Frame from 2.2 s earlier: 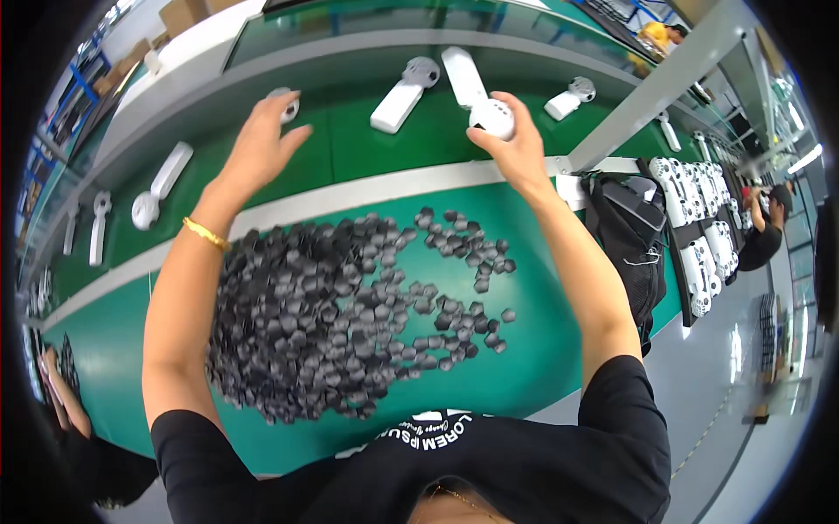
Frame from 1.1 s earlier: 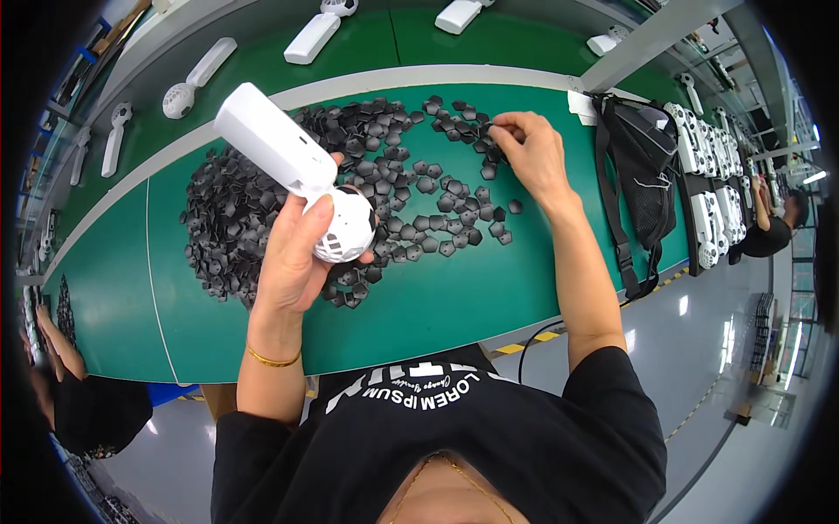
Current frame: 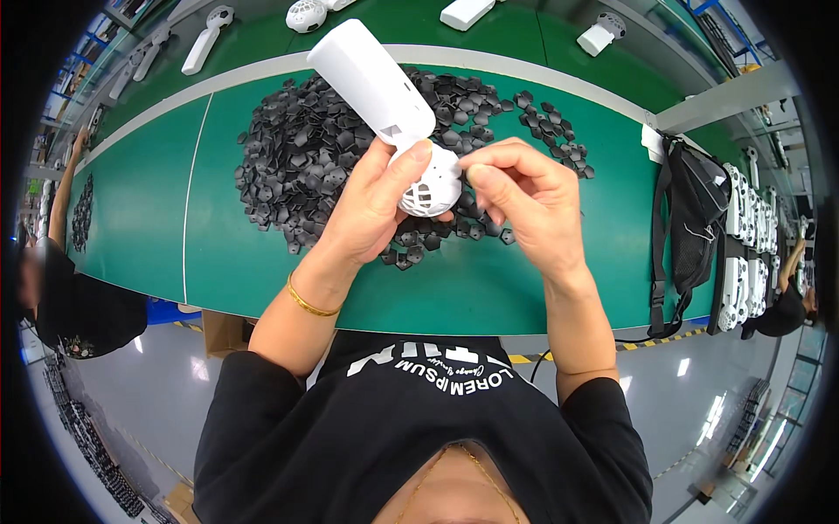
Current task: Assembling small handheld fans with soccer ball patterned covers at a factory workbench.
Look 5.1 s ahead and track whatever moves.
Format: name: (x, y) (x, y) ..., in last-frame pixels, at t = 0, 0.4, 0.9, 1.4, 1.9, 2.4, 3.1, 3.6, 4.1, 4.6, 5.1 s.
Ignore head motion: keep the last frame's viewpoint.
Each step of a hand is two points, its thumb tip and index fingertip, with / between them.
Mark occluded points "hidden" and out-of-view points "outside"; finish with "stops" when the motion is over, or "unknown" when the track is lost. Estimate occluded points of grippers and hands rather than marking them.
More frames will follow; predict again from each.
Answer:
white handheld soccer ball fan: (391, 115) (405, 117) (411, 117) (414, 125) (414, 109) (411, 103) (399, 101) (395, 103) (390, 104) (400, 103) (417, 123)
left hand: (419, 138)/(433, 132) (439, 158)/(440, 136) (434, 157)/(437, 139) (432, 159)/(437, 143) (428, 132)/(448, 126) (423, 122)/(444, 118) (416, 121)/(438, 117) (406, 116)/(431, 116) (404, 120)/(426, 115) (422, 120)/(440, 114) (440, 116)/(472, 119)
right hand: (473, 173)/(465, 160) (452, 184)/(460, 175) (454, 186)/(467, 187) (449, 190)/(468, 186) (584, 144)/(586, 135) (580, 157)/(580, 145) (585, 153)/(583, 148) (583, 159)/(586, 150) (579, 165)/(583, 157) (586, 154)/(589, 149) (503, 183)/(510, 179)

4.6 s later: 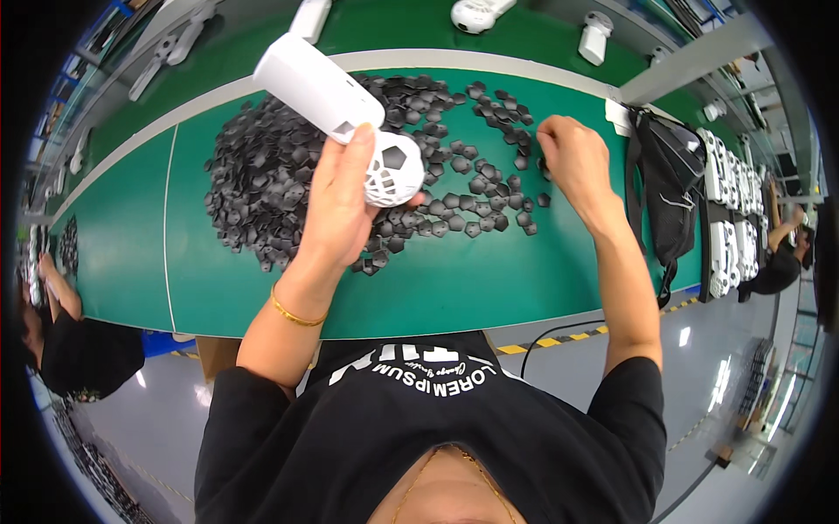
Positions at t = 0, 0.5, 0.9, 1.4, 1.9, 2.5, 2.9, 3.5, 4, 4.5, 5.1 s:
white handheld soccer ball fan: (341, 114) (353, 131) (343, 138) (351, 126) (365, 112) (412, 109) (417, 107) (433, 108) (439, 134) (339, 162) (360, 173)
white handheld soccer ball fan: (482, 12) (482, 12) (482, 12) (482, 12) (482, 12) (482, 12) (482, 12) (482, 12) (482, 12) (622, 49) (606, 126)
left hand: (362, 127)/(383, 118) (376, 121)/(411, 119) (365, 142)/(400, 130) (368, 119)/(404, 115) (369, 87)/(419, 88) (405, 75)/(479, 83) (408, 76)/(472, 77) (437, 76)/(501, 90) (480, 154)/(470, 38) (370, 119)/(356, 89) (330, 102)/(389, 114)
right hand: (544, 135)/(547, 130) (448, 178)/(456, 172) (440, 189)/(459, 164) (528, 122)/(526, 112) (518, 119)/(511, 119) (489, 152)/(505, 149) (496, 139)/(524, 132) (494, 163)/(495, 72) (514, 30)/(502, 12) (606, 59)/(613, 49) (601, 165)/(607, 138)

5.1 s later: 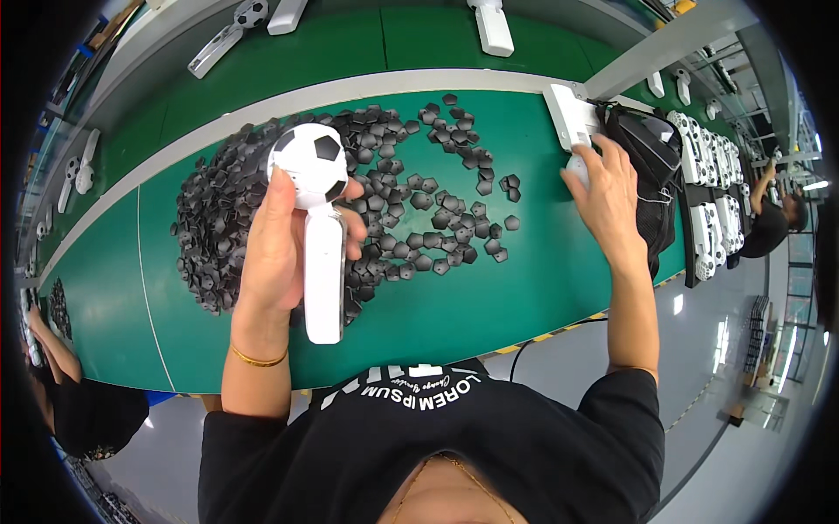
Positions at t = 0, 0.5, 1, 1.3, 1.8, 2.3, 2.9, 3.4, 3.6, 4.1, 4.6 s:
white handheld soccer ball fan: (319, 229) (326, 246) (329, 253) (332, 251) (335, 240) (263, 137) (210, 35) (229, 59) (238, 50) stops
white handheld soccer ball fan: (287, 13) (287, 13) (287, 13) (287, 13) (287, 13) (287, 13) outside outside (460, 21) (352, 181) (274, 173)
left hand: (270, 170)/(336, 166) (293, 176)/(331, 164) (302, 171)/(336, 161) (298, 170)/(327, 145) (306, 163)/(323, 136) (286, 79)/(289, 73) (246, 19)/(217, 15) (256, 38)/(240, 16) (294, 10)/outside (351, 244)/(366, 178) (270, 183)/(308, 155)
right hand: (573, 173)/(577, 145) (472, 142)/(475, 130) (470, 136)/(473, 133) (385, 202)/(363, 180) (353, 175)/(370, 165) (306, 80)/(328, 62) (395, 8)/outside outside (555, 44)/(528, 16) (472, 62)/(464, 51) (459, 103)/(463, 100)

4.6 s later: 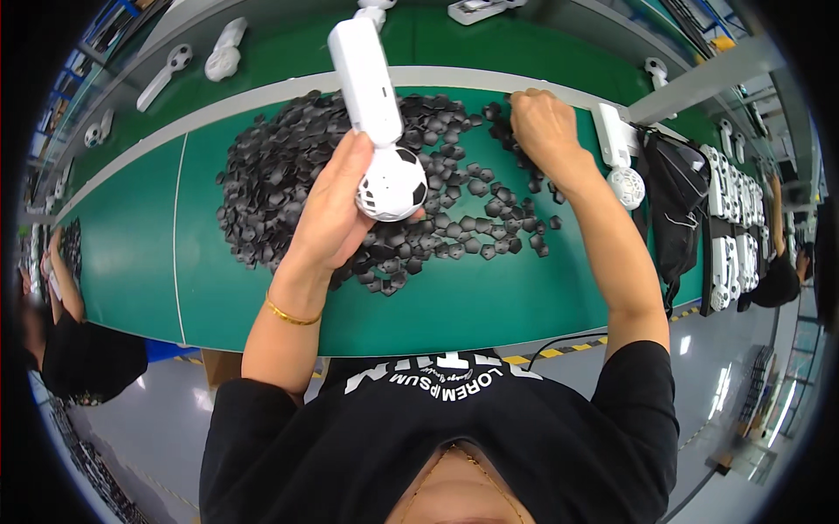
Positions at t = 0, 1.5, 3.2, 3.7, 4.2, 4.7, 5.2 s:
white handheld soccer ball fan: (376, 121) (375, 127) (364, 147) (365, 153) (358, 151) (371, 129) (364, 108)
left hand: (355, 136)/(389, 123) (407, 182)/(390, 138) (394, 153)/(396, 131) (376, 152)/(406, 139) (376, 158)/(387, 128) (382, 140)/(399, 116) (362, 91)/(397, 87)
right hand: (518, 108)/(522, 107) (539, 123)/(543, 113) (456, 197)/(460, 197) (444, 192)/(452, 199) (432, 193)/(445, 152) (477, 126)/(472, 101) (499, 98)/(504, 96)

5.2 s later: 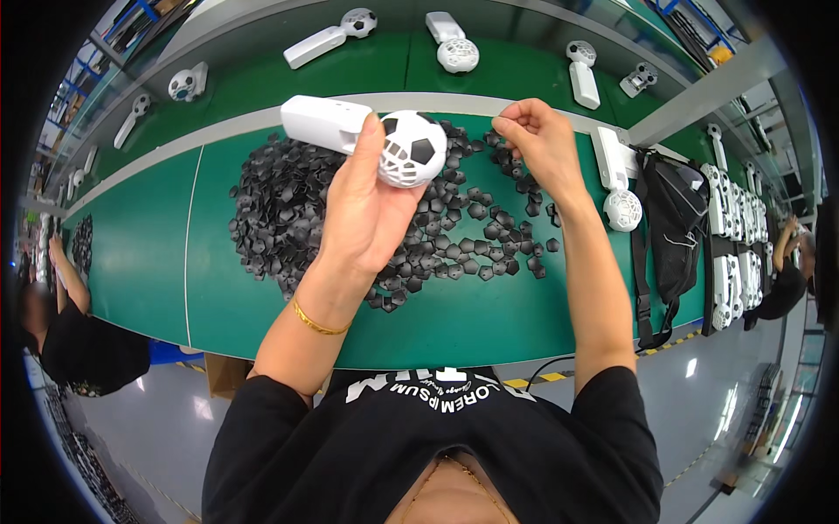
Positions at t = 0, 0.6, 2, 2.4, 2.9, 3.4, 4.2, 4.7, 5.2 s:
white handheld soccer ball fan: (363, 135) (394, 162) (470, 142) (425, 205) (406, 220) (404, 211) (431, 182) (454, 164) (506, 45)
left hand: (362, 119)/(396, 114) (382, 118)/(445, 119) (401, 207)/(403, 155) (442, 212)/(418, 125) (440, 194)/(414, 137) (441, 179)/(400, 122) (463, 171)/(417, 108) (475, 160)/(438, 108) (507, 62)/(488, 20)
right hand: (496, 123)/(501, 121) (445, 194)/(464, 182) (495, 129)/(474, 92) (528, 148)/(528, 132) (524, 149)/(522, 142) (462, 148)/(455, 137) (463, 146)/(467, 135) (473, 136)/(479, 109) (529, 47)/(526, 33)

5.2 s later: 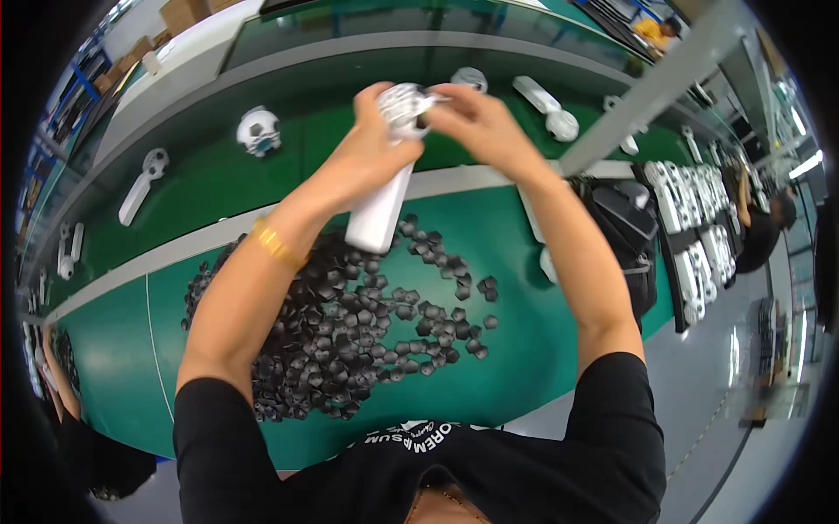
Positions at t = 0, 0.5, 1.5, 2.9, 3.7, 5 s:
white handheld soccer ball fan: (391, 168) (481, 194) stops
white handheld soccer ball fan: (545, 107) (571, 110) (367, 242) (327, 347) (314, 334) (280, 345)
white handheld soccer ball fan: (258, 131) (212, 191) (151, 318) (153, 360) stops
left hand: (417, 143)/(393, 90) (344, 123)/(323, 88) (162, 359)/(146, 322) (318, 379)/(356, 298) (312, 328)/(340, 295) (273, 319)/(298, 294)
right hand: (441, 114)/(439, 92) (574, 123)/(580, 117) (383, 278)/(369, 241) (463, 254)/(463, 242) (387, 340)/(382, 331) (410, 290)/(409, 280)

